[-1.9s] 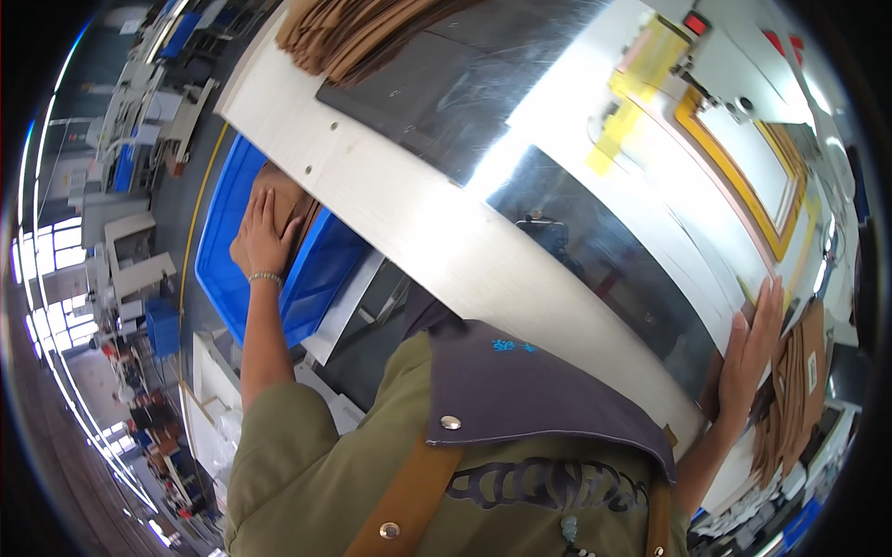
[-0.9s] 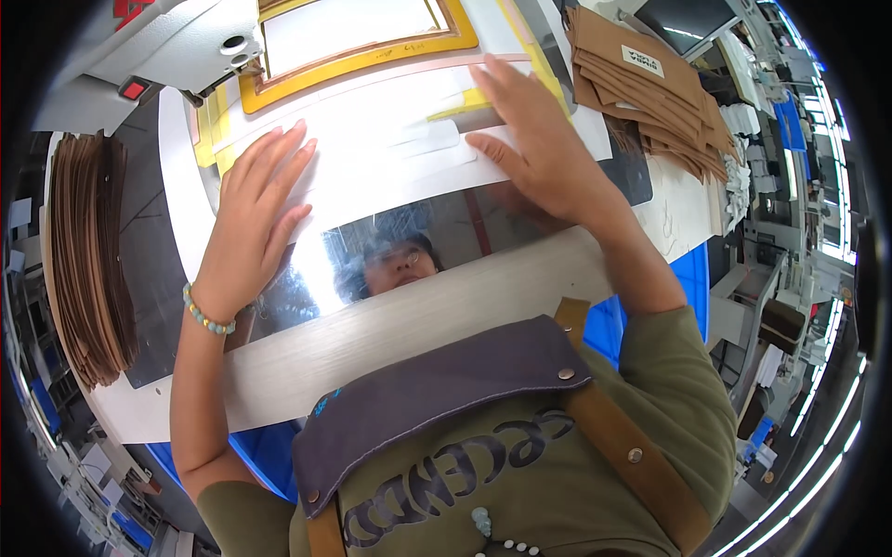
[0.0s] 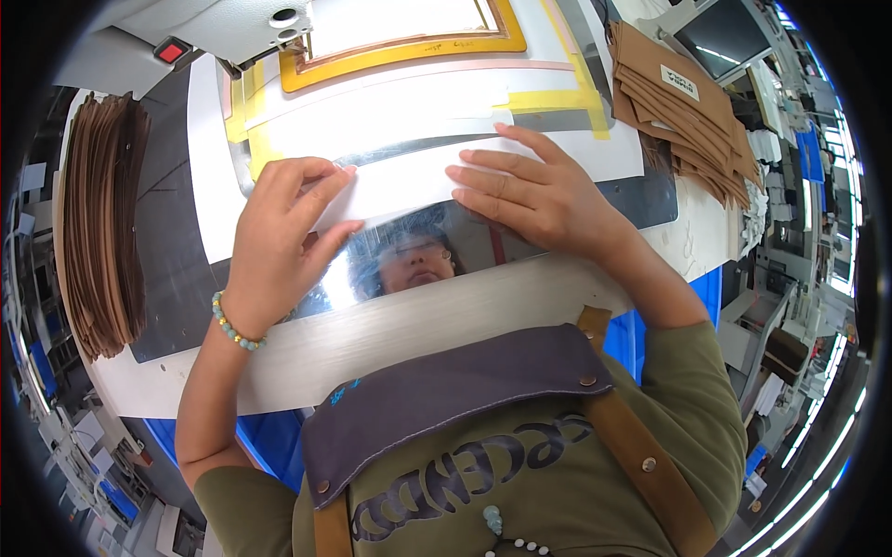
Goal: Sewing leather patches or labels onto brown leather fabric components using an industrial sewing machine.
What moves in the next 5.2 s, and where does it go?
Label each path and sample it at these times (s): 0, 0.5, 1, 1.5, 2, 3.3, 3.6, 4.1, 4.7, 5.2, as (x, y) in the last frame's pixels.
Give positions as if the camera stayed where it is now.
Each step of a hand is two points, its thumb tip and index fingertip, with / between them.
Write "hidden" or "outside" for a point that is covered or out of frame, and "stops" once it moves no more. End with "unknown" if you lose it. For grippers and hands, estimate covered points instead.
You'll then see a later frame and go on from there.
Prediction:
thin white backing sheet: (401, 187) (429, 222) (405, 130) (389, 100) (343, 48) (394, 28) (390, 24) (398, 25) (394, 29) (408, 17)
left hand: (349, 225)/(352, 172) (405, 247)/(393, 207) (354, 152)/(362, 156) (328, 132)/(328, 137) (297, 146)/(281, 104) (300, 131)/(288, 94) (299, 128)/(287, 91) (306, 124)/(292, 93) (327, 117)/(305, 86) (65, 202)/(66, 192)
right hand: (488, 204)/(462, 193) (492, 211)/(497, 197) (482, 125)/(473, 98) (397, 72)/(398, 64) (367, 48)/(355, 52) (481, 37)/(477, 37) (483, 29)/(476, 32) (465, 1)/(460, 16) (387, 37)/(367, 36) (497, 11)/(477, 13)

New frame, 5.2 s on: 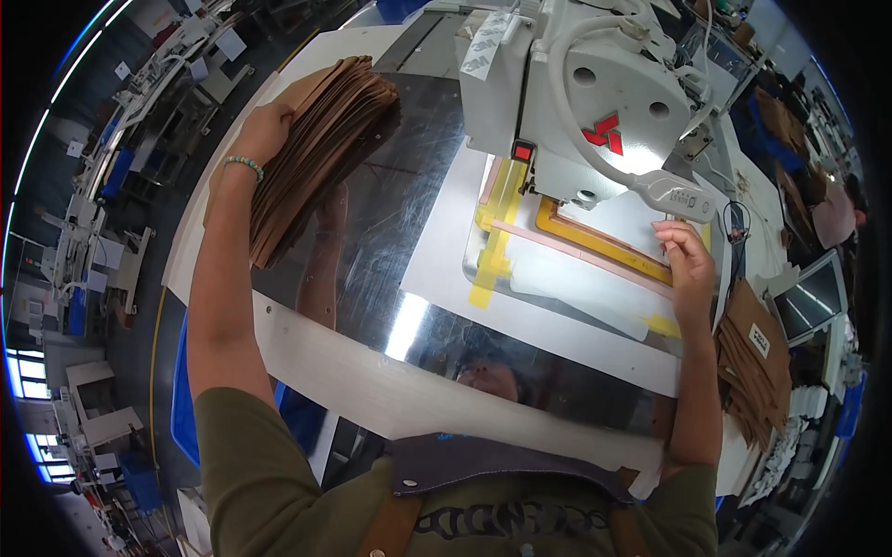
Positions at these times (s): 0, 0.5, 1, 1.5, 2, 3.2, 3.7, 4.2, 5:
large plain brown leather panel: (279, 118) (270, 66) (404, 181) (425, 191) (469, 199) (621, 213) (624, 218) (623, 219) (618, 205)
left hand: (283, 108)/(288, 103) (256, 71)/(251, 70) (409, 243)/(423, 227) (324, 258)/(331, 242) (338, 229)/(352, 208) (456, 239)/(487, 205) (459, 233)/(486, 202) (461, 235)/(490, 205) (477, 200)/(484, 181)
right hand: (673, 243)/(661, 238) (669, 243)/(658, 236) (591, 284)/(576, 267) (511, 261)/(506, 250) (567, 272)/(573, 279) (659, 324)/(682, 287) (694, 322)/(712, 294) (686, 321)/(694, 296) (677, 286)/(691, 260)

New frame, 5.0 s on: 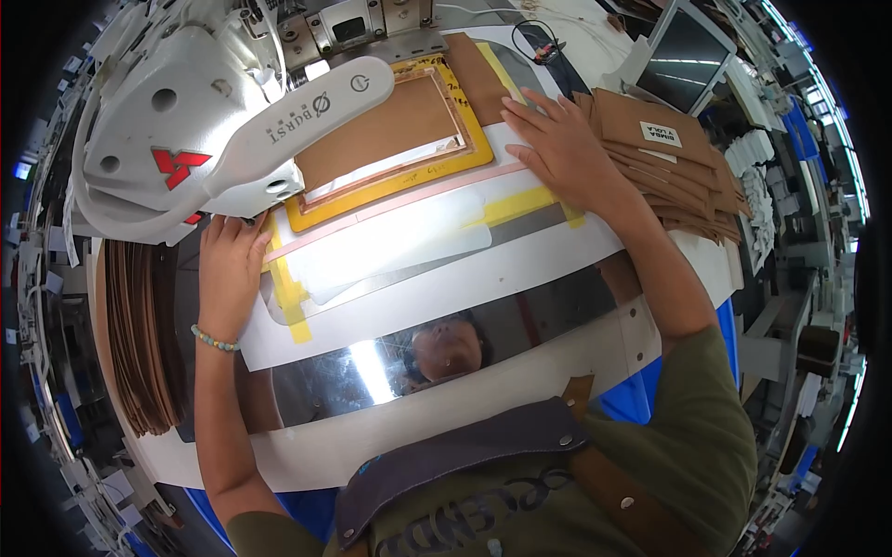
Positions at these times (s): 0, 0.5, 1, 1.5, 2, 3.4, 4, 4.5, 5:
left hand: (262, 237)/(260, 213) (245, 226)/(239, 215) (268, 239)/(262, 213) (302, 267)/(283, 223) (262, 244)/(246, 231) (277, 297)/(271, 243) (288, 286)/(270, 238) (275, 288)/(264, 238) (272, 286)/(262, 242)
right hand: (510, 150)/(511, 113) (518, 117)/(508, 111) (501, 140)/(487, 116) (496, 192)/(483, 147) (514, 112)/(497, 98) (529, 207)/(525, 153) unknown

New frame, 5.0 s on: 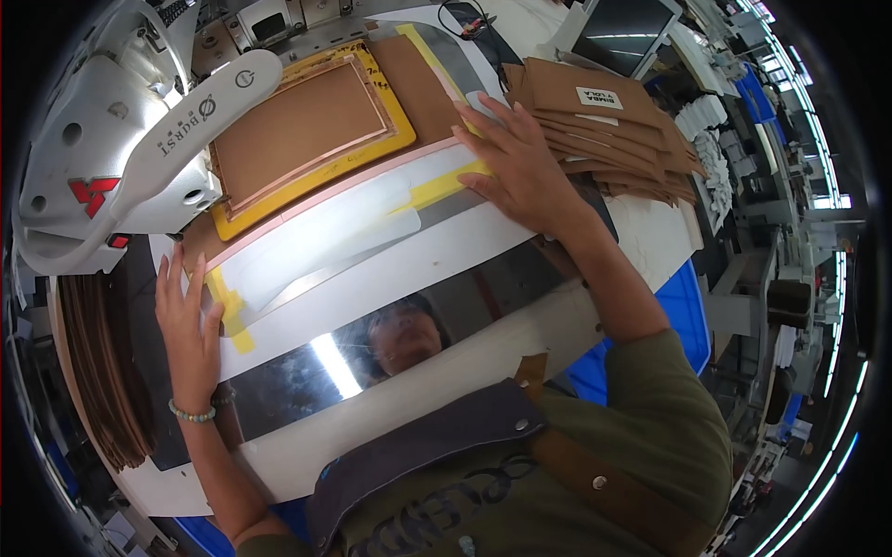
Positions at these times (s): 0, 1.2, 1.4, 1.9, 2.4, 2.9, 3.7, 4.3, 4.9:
brown leather patch with white label: (595, 97) (595, 97) (595, 97) (595, 97) (595, 97) (577, 92) (311, 190) (312, 194) (302, 160)
small white strip: (478, 103) (493, 108) (491, 108) (441, 112) (321, 198) hidden hidden hidden hidden
left hand: (214, 299)/(200, 255) (214, 294)/(199, 247) (215, 293)/(200, 247) (217, 293)/(199, 248) (216, 294)/(196, 248) (213, 292)/(193, 249) (191, 247)/(184, 237) (198, 235)/(190, 221) (195, 233)/(190, 211)
right hand: (460, 181)/(463, 132) (505, 154)/(503, 148) (508, 148)/(505, 141) (483, 141)/(465, 128) (345, 219)/(332, 213) (583, 87)/(599, 88) (330, 189)/(340, 188) (335, 194)/(339, 196) (336, 137)/(337, 149)

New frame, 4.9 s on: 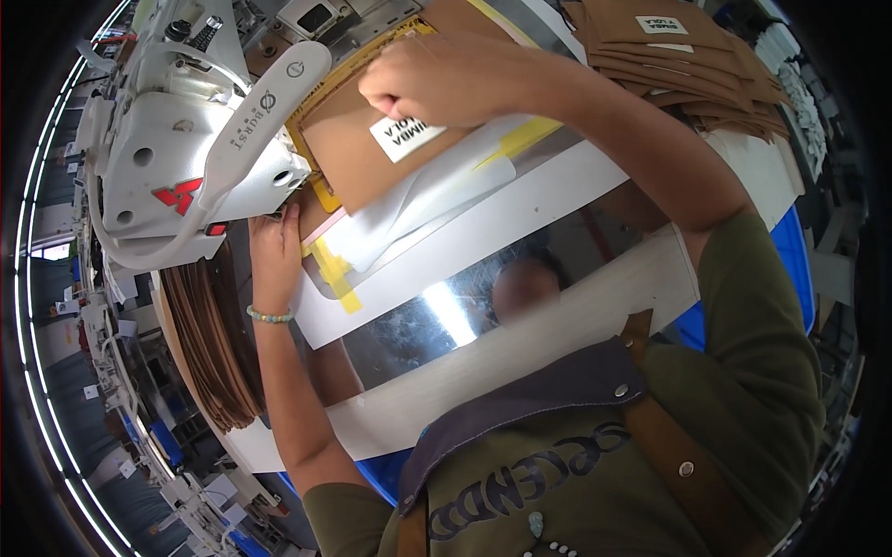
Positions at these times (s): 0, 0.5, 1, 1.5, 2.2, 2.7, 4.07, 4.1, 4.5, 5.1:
brown leather patch with white label: (383, 128) (375, 110) (369, 119) (365, 123) (371, 108) (378, 89) (394, 164) (394, 165) (406, 184) (416, 169)
left hand: (295, 211)/(288, 193) (301, 196)/(295, 181) (313, 180)/(317, 146) (311, 176)/(317, 143) (306, 170)/(313, 141) (304, 158)/(301, 124) (292, 208)/(287, 193) (293, 213)/(290, 198) (318, 240)/(322, 221) (378, 224)/(378, 180)
right hand: (414, 102)/(418, 112) (365, 90)/(355, 95) (377, 96)/(358, 108) (367, 113)/(353, 115) (375, 155)/(344, 176) (373, 156)/(344, 175) (365, 162)/(342, 171) (366, 164)/(344, 174) (387, 183)/(356, 187) (499, 120)/(459, 104)

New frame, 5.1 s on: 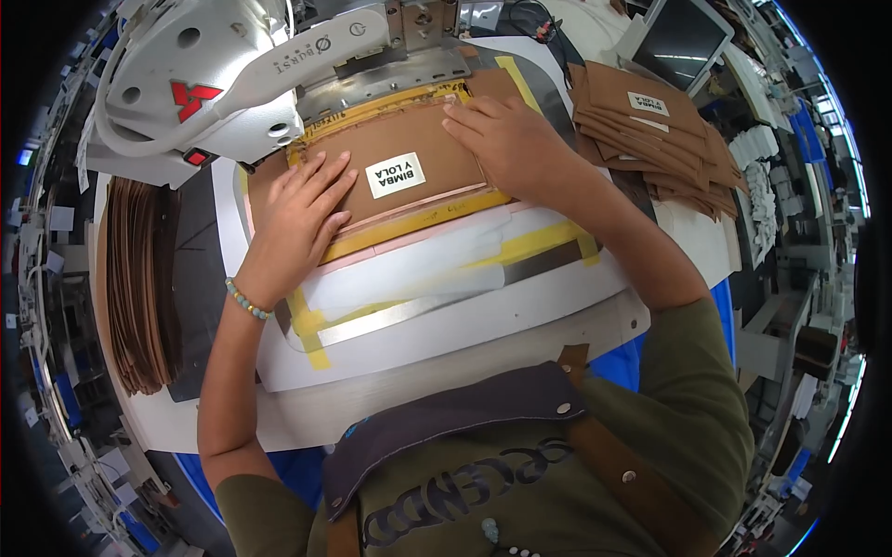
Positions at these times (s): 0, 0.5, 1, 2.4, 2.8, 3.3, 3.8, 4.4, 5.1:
brown leather patch with white label: (396, 167) (393, 169) (392, 168) (275, 205) (286, 205) (270, 201) (271, 199) (257, 184) (236, 171)
left hand: (338, 212)/(352, 170) (348, 211)/(354, 169) (366, 201)/(369, 163) (339, 195)/(340, 162) (291, 224)/(294, 193) (319, 265)/(329, 223) (322, 266)/(336, 222) (320, 234)/(328, 193) (303, 176)/(309, 148)
right hand: (479, 147)/(449, 123) (486, 148)/(454, 120) (477, 144)/(448, 119) (480, 150)/(456, 134) (456, 169)/(433, 156) (378, 217)/(337, 212) (397, 215)/(353, 206) (469, 155)/(440, 149) (456, 160)/(435, 154)

